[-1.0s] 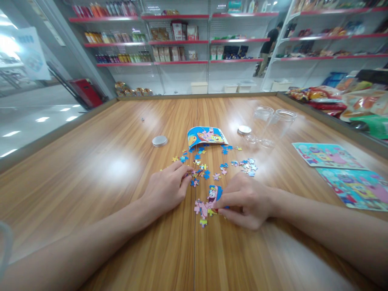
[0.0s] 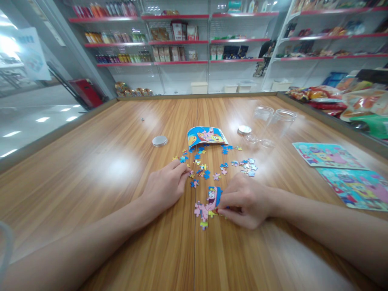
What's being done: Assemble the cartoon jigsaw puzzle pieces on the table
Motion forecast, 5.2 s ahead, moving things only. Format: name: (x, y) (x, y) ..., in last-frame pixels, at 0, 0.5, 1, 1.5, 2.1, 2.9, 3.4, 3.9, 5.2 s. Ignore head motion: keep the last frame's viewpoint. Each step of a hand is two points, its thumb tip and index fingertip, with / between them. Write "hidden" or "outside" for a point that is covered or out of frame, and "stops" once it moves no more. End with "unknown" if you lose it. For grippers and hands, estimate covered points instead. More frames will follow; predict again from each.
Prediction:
blue and pink puzzle piece: (195, 184) (195, 183) (195, 182) (195, 182) (206, 191) (206, 192) (208, 194) (206, 190) (207, 190)
left hand: (187, 172)/(187, 175) (194, 182)/(193, 180) (194, 181)/(194, 181) (194, 182)/(194, 180) (198, 190)/(202, 193) (199, 192)/(207, 195) (201, 196)/(209, 196) (201, 188)/(208, 188) (201, 199)/(210, 181)
right hand: (224, 211)/(229, 215) (224, 202)/(239, 207) (231, 198)/(240, 205) (231, 199)/(240, 206) (230, 199)/(241, 206) (221, 196)/(233, 200) (222, 195)/(233, 200) (212, 199)/(214, 194) (213, 190)/(215, 190)

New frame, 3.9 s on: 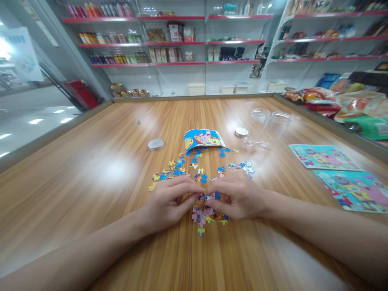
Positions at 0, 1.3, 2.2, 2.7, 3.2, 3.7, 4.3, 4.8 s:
blue and pink puzzle piece: (203, 196) (205, 196) (204, 192) (210, 187) (208, 190) (208, 194) (206, 197) (204, 198)
left hand: (198, 194)/(205, 193) (198, 205)/(207, 186) (198, 196)/(200, 198) (199, 211)/(209, 212) (201, 220)/(212, 219) (200, 221)/(209, 221) (200, 204)/(205, 199) (202, 202)/(200, 199)
right hand: (209, 205)/(211, 200) (210, 196)/(212, 195) (209, 194)/(208, 192) (215, 189)/(216, 189) (213, 189)/(211, 189) (213, 192)/(209, 195) (209, 198)/(204, 189) (205, 197)/(203, 187)

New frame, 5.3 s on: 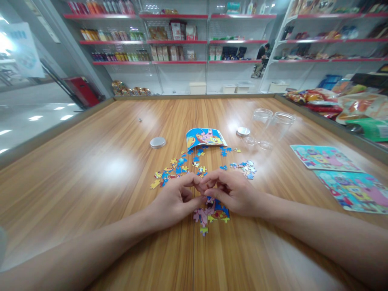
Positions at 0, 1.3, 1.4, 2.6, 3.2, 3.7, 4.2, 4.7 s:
blue and pink puzzle piece: (204, 195) (204, 193) (204, 193) (200, 204) (202, 199) (202, 189) stops
left hand: (207, 200)/(204, 195) (202, 199)/(205, 190) (202, 199)/(204, 192) (195, 224)/(190, 233) (196, 203)/(192, 209) (198, 192)/(191, 195) (197, 187)/(196, 184) (199, 193)/(200, 187)
right hand: (206, 192)/(203, 185) (210, 189)/(204, 181) (210, 190)/(205, 182) (206, 199)/(202, 197) (208, 191)/(203, 188) (208, 192)/(202, 183) (207, 194)/(202, 185) (206, 198)/(205, 186)

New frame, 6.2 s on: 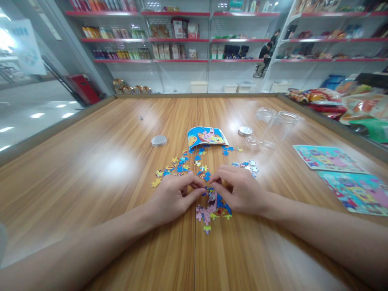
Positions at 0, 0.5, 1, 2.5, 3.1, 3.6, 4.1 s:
partly assembled cartoon puzzle section: (213, 209) (213, 209) (213, 209) (216, 214) (216, 225) (213, 223) (213, 223)
blue and pink puzzle piece: (209, 189) (211, 195) (211, 196) (213, 180) (213, 185) stops
left hand: (203, 191)/(204, 191) (205, 197)/(206, 200) (205, 202)/(210, 197) (199, 219)/(211, 229) (199, 231)/(206, 241) (188, 182)/(190, 183) (174, 167)/(180, 161)
right hand: (215, 186)/(213, 187) (220, 198)/(226, 203) (220, 198)/(227, 202) (219, 180)/(222, 181) (219, 181)/(221, 183) (219, 174)/(222, 176) (221, 180)/(219, 179)

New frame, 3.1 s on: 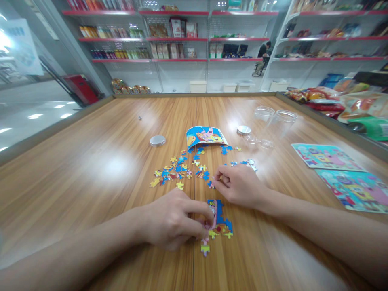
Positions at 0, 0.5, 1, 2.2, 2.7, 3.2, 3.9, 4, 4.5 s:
left hand: (197, 230)/(205, 241) (187, 181)/(189, 183) (172, 167)/(178, 161) (184, 167)/(188, 162) (189, 181)/(200, 177) (193, 193)/(204, 180) (180, 176)/(201, 178) (180, 175)/(200, 176) (180, 173)/(196, 174)
right hand: (218, 181)/(220, 183) (218, 173)/(221, 176) (220, 179)/(218, 178) (219, 176)/(216, 177) (214, 181)/(214, 178) (216, 181)/(210, 178) (216, 178)/(208, 175) (215, 182)/(207, 179) (212, 184)/(208, 183)

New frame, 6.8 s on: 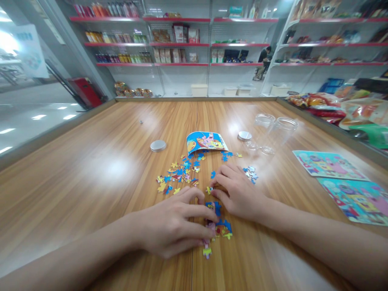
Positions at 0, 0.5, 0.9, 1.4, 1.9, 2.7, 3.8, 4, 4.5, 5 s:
yellow patterned puzzle piece: (196, 169) (196, 169) (196, 169) (196, 169) (198, 179) (201, 201) (202, 197) (202, 199) (199, 201) hidden
left hand: (203, 242)/(215, 241) (203, 238)/(214, 239) (191, 187)/(199, 183) (183, 180)/(197, 176) (192, 187)/(198, 181) (190, 197)/(203, 196) (193, 204)/(202, 204) (193, 205)/(204, 204) (194, 202)/(202, 202) (201, 226)/(212, 220)
right hand: (214, 190)/(215, 189) (212, 201)/(214, 197) (212, 192)/(212, 194) (214, 190)/(209, 189) (209, 198)/(202, 181) (211, 194)/(206, 187) (215, 198)/(218, 201) stops

